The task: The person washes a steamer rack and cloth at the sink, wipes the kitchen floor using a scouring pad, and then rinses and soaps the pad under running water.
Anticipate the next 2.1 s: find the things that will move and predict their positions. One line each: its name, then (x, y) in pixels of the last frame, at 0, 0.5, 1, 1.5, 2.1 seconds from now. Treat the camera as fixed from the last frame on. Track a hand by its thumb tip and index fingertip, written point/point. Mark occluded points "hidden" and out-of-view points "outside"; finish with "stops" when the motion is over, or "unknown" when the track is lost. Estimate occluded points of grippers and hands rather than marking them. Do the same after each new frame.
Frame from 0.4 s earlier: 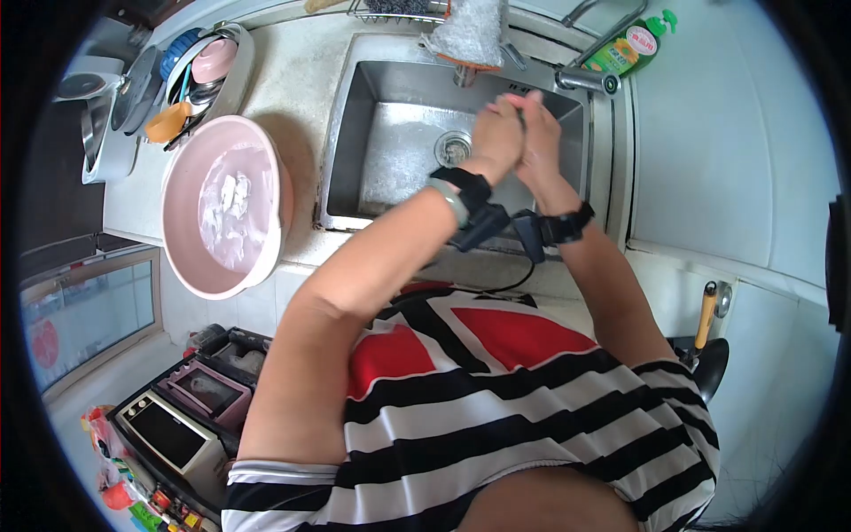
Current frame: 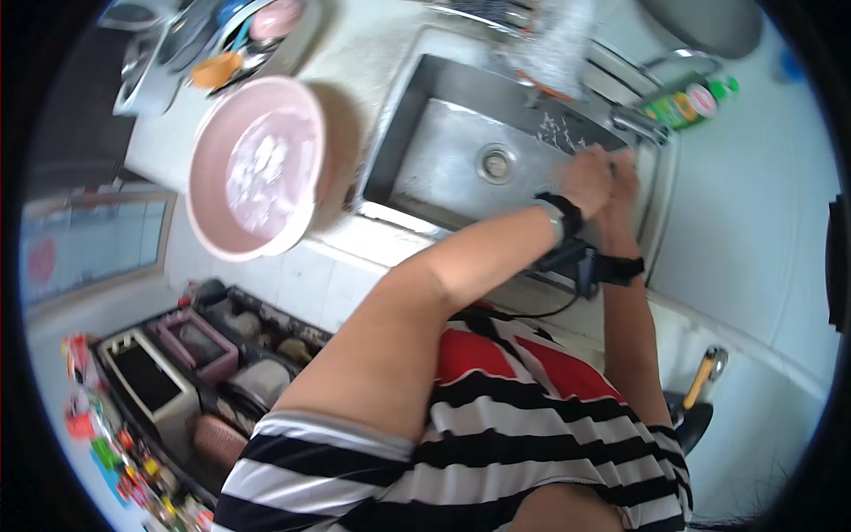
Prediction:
dark gray-green scouring pad: (613, 170) (548, 211) (445, 274) (207, 325) (148, 291)
left hand: (604, 164)/(599, 159) (581, 166)/(576, 164) (421, 307)/(444, 262) (199, 327)/(197, 319) (148, 284)/(153, 273)
right hand: (602, 158)/(607, 160) (593, 154)/(590, 166) (479, 224)/(460, 224) (189, 312)/(196, 303) (132, 280)/(139, 293)

